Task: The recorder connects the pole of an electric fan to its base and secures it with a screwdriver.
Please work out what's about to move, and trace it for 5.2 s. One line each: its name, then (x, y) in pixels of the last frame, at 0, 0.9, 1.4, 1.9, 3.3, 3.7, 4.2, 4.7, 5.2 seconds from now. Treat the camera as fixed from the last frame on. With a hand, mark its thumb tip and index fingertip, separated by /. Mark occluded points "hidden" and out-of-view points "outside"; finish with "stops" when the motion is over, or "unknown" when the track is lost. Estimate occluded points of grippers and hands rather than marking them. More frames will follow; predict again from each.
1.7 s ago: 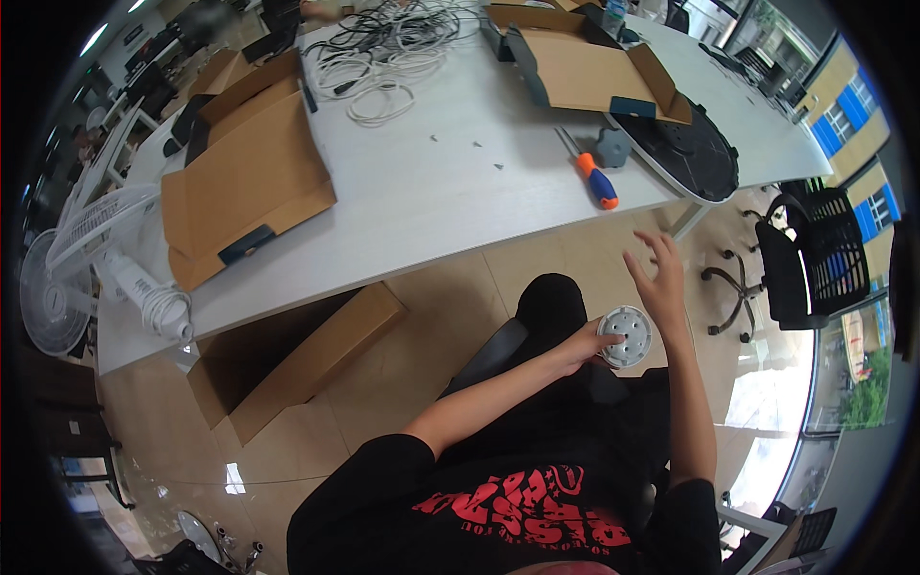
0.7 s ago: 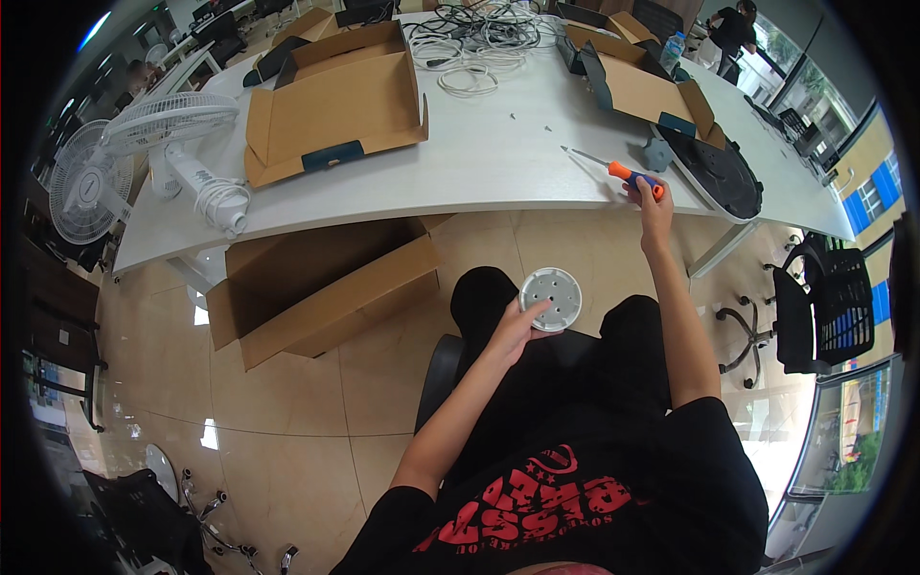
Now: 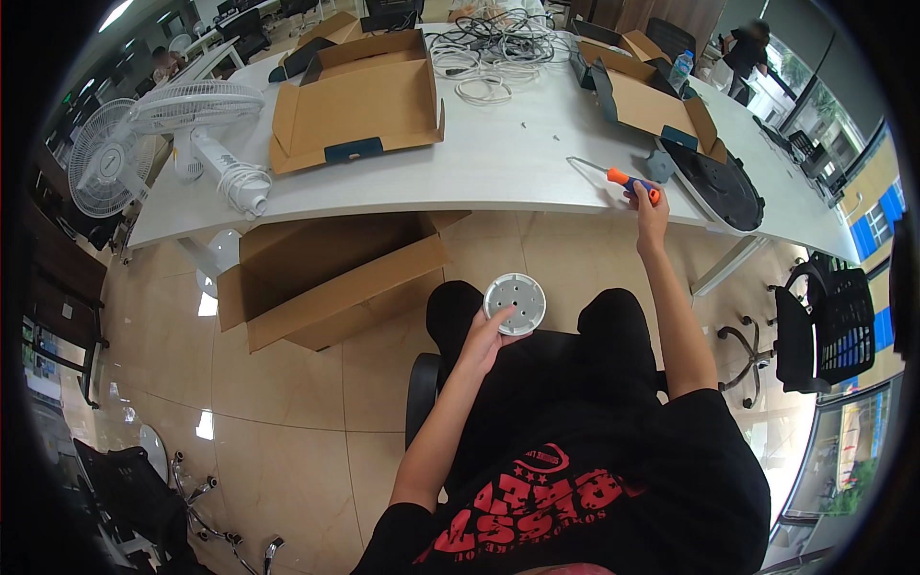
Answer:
orange and blue screwdriver: (621, 178) (607, 272) (620, 283) stops
white fan pole with round end: (515, 305) (544, 296) (566, 300) (568, 301) hidden (567, 301) stops
left hand: (511, 307)/(510, 294) (530, 287)/(540, 283) (554, 289)/(562, 286) (558, 289)/(565, 287) unknown
right hand: (637, 182)/(639, 181) (629, 269)/(632, 260) (639, 284)/(646, 275) (641, 286)/(647, 276) (643, 286)/(649, 276) (643, 283)/(648, 275) (637, 281)/(643, 274) stops

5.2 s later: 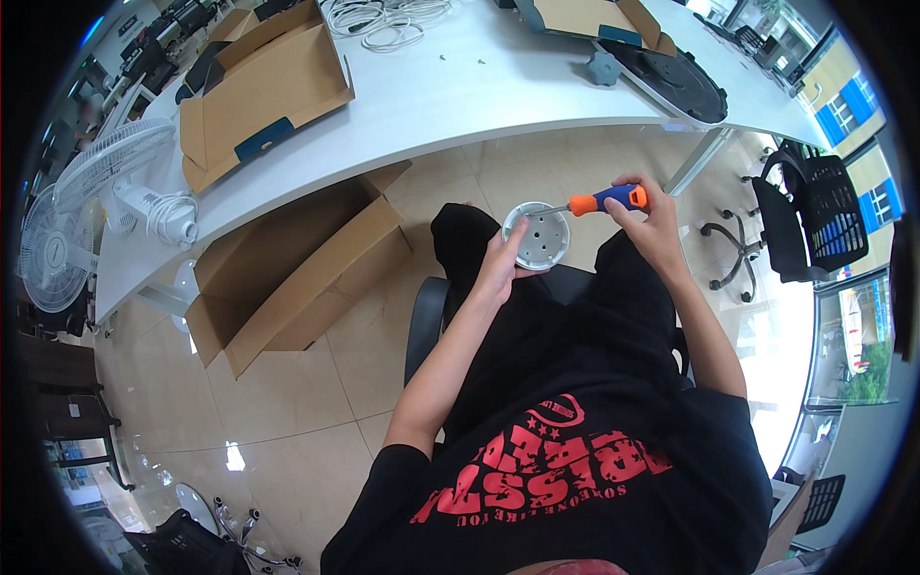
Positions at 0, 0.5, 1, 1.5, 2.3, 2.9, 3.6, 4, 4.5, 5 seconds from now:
orange and blue screwdriver: (589, 203) (585, 205) (585, 205) (587, 204) (574, 208) (631, 201) (724, 254) (749, 308) (756, 377) (743, 441)
white fan pole with round end: (536, 236) (537, 235) (536, 235) (536, 236) (537, 237) (583, 247) (655, 299) (673, 341) (682, 390) (667, 440)
left hand: (523, 218)/(531, 219) (525, 218)/(533, 220) (525, 218)/(532, 219) (525, 217)/(533, 218) (531, 216)/(535, 217) (582, 228)/(584, 228) (670, 280)/(665, 289) (691, 328)/(682, 335) (705, 385)/(691, 395) (688, 444)/(671, 452)
right hand: (607, 201)/(617, 187) (605, 205)/(615, 188) (606, 204)/(615, 187) (605, 204)/(615, 187) (572, 226)/(585, 202) (614, 208)/(631, 185) (716, 257)/(726, 240) (743, 309)/(752, 299) (751, 376)/(760, 371) (739, 437)/(750, 438)

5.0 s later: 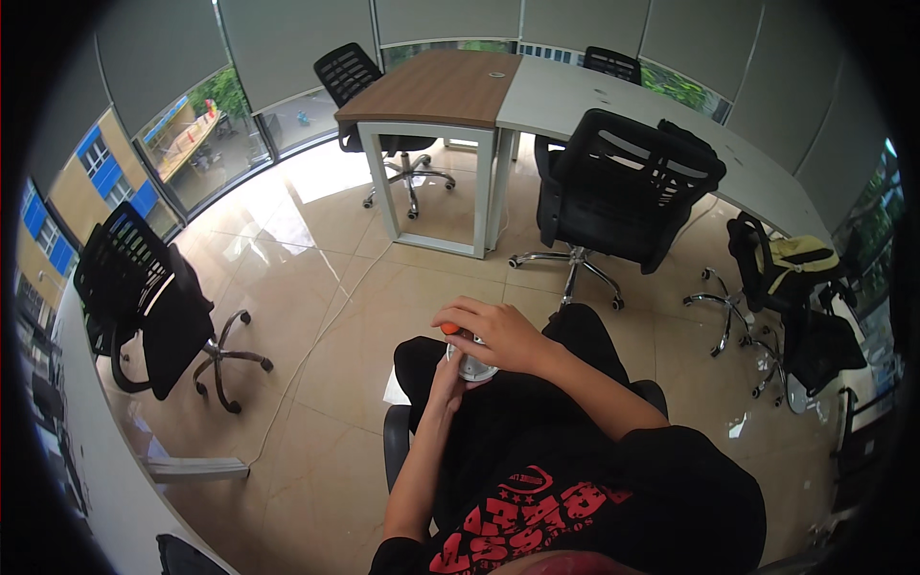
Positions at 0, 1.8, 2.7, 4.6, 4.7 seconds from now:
orange and blue screwdriver: (450, 331) (616, 278) (451, 480) (416, 543) (415, 539)
white fan pole with round end: (473, 358) (611, 361) (522, 342) (491, 352) (494, 351)
left hand: (461, 339)/(471, 337) (612, 340)/(618, 349) (511, 325)/(524, 329) (477, 339)/(490, 342) (480, 338)/(493, 341)
right hand: (452, 341)/(439, 324) (638, 283)/(630, 256) (443, 565)/(434, 550) outside outside

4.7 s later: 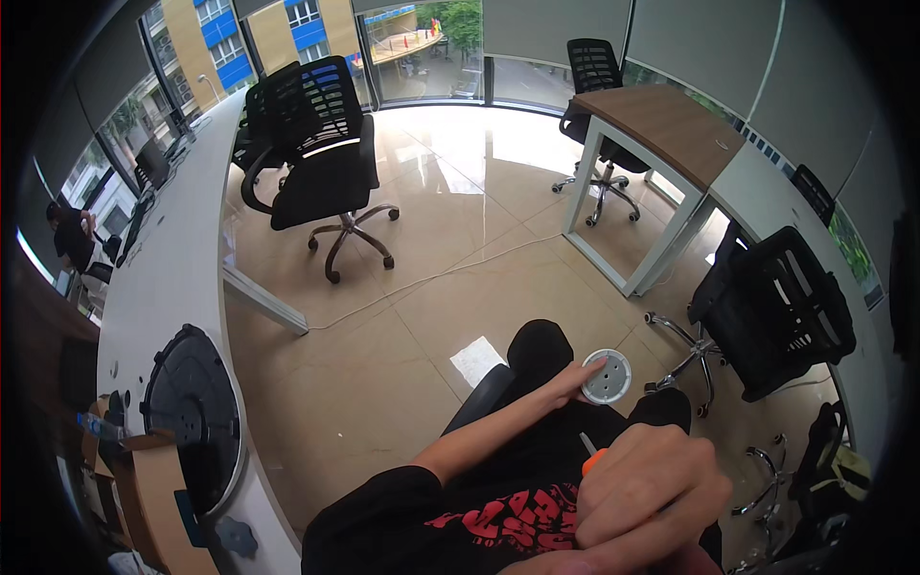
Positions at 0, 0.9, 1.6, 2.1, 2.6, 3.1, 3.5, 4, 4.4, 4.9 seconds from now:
orange and blue screwdriver: (594, 463) (680, 458) (697, 409) (687, 393) (570, 441) (514, 508) (606, 533) (619, 466) (648, 417) (667, 398)
white fan pole with round end: (605, 377) (643, 399) (650, 406) (642, 389) (613, 383) (588, 372) (584, 371) (600, 373) (619, 381) (638, 395)
left hand: (605, 358)/(608, 368) (651, 378)/(650, 390) (658, 386)/(654, 400) (645, 377)/(645, 386) (612, 368)/(614, 375) (585, 354)/(589, 361) (579, 352)/(584, 358) (596, 354)/(600, 362) (620, 362)/(621, 372) (643, 375)/(642, 387)
right hand: outside/(555, 560) (756, 529)/(606, 431) (767, 467)/(619, 396) (654, 463)/(628, 398) (514, 477)/(504, 469) (465, 559)/(445, 540) outside outside (746, 555)/(584, 507) (744, 568)/(620, 466)

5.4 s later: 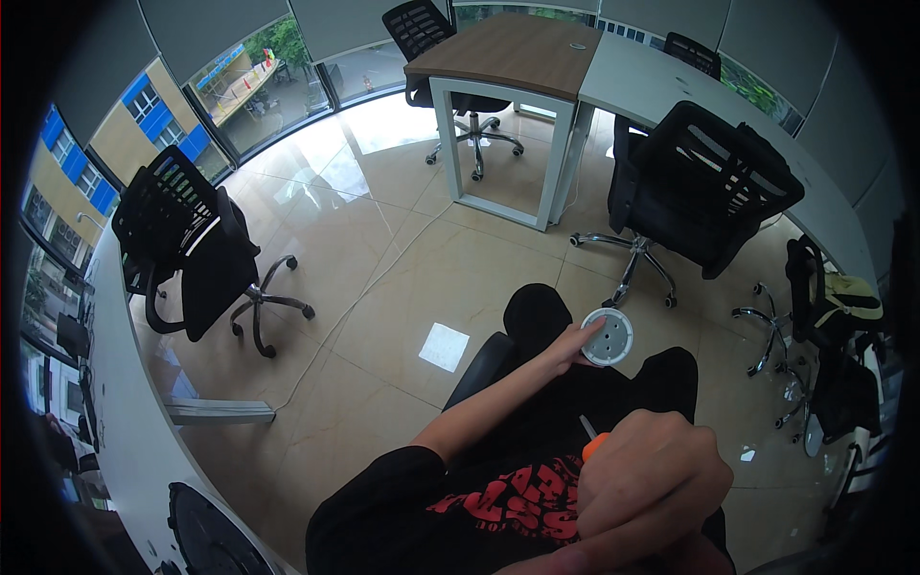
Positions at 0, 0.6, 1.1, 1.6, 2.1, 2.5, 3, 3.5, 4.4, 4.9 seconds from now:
orange and blue screwdriver: (595, 448) (575, 494) (581, 443) (542, 298) (551, 284) (576, 290) (639, 293) (681, 311) (694, 319) (681, 317)
white fan pole with round end: (605, 336) (588, 334) (550, 337) (528, 342) (532, 343) (548, 342) (600, 339) (634, 349) stops
left hand: (603, 318)/(607, 327) (582, 316)/(587, 323) (539, 320)/(549, 324) (511, 326)/(525, 328) (519, 326)/(529, 326) (542, 320)/(550, 323) (597, 316)/(602, 325) (637, 328)/(638, 338) (650, 335)/(649, 346) (644, 336)/(646, 349)
right hand: outside/(556, 555) outside (589, 445)/(573, 431) (539, 287)/(541, 262) (539, 294)/(540, 273) (566, 297)/(571, 277) (634, 287)/(645, 272) (680, 304)/(695, 289) (696, 311)/(710, 300) (682, 312)/(696, 298)

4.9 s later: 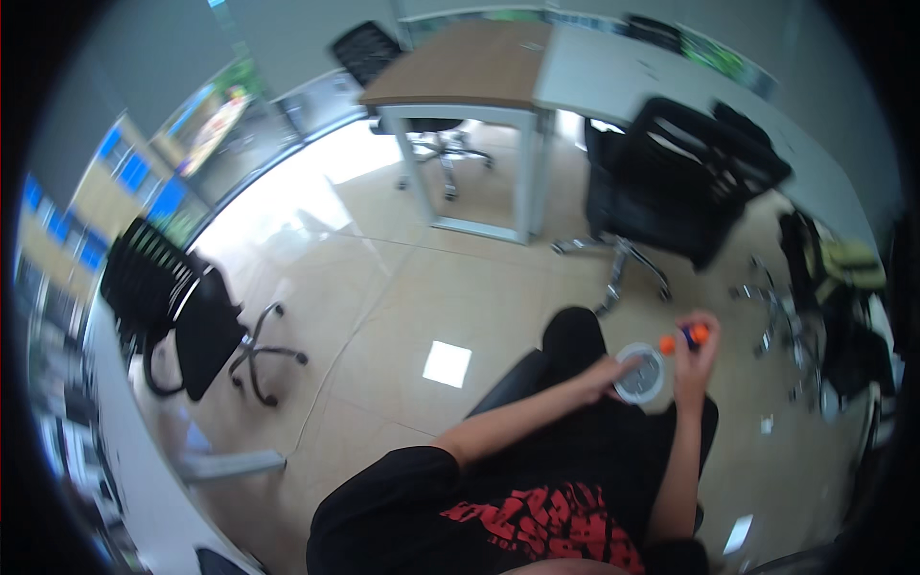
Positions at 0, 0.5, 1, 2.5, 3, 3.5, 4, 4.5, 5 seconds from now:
orange and blue screwdriver: (677, 341) (635, 338) (580, 345) (497, 384) (518, 370) (574, 347) (635, 342) (656, 340) (549, 341)
white fan pole with round end: (638, 372) (621, 366) (583, 362) (526, 374) (540, 367) (578, 359) (624, 362) (640, 365) (567, 351)
left hand: (641, 355)/(645, 366) (620, 344)/(626, 349) (575, 343)/(586, 344) (508, 365)/(520, 355) (524, 356)/(535, 348) (569, 344)/(580, 341) (622, 341)/(629, 345) (642, 345)/(647, 351) (553, 335)/(568, 335)
right hand: (677, 334)/(691, 318) (637, 335)/(640, 316) (588, 337)/(580, 319) (499, 381)/(488, 368) (520, 368)/(506, 350) (572, 345)/(571, 328) (641, 335)/(641, 322) (659, 335)/(664, 323) (551, 332)/(543, 317)

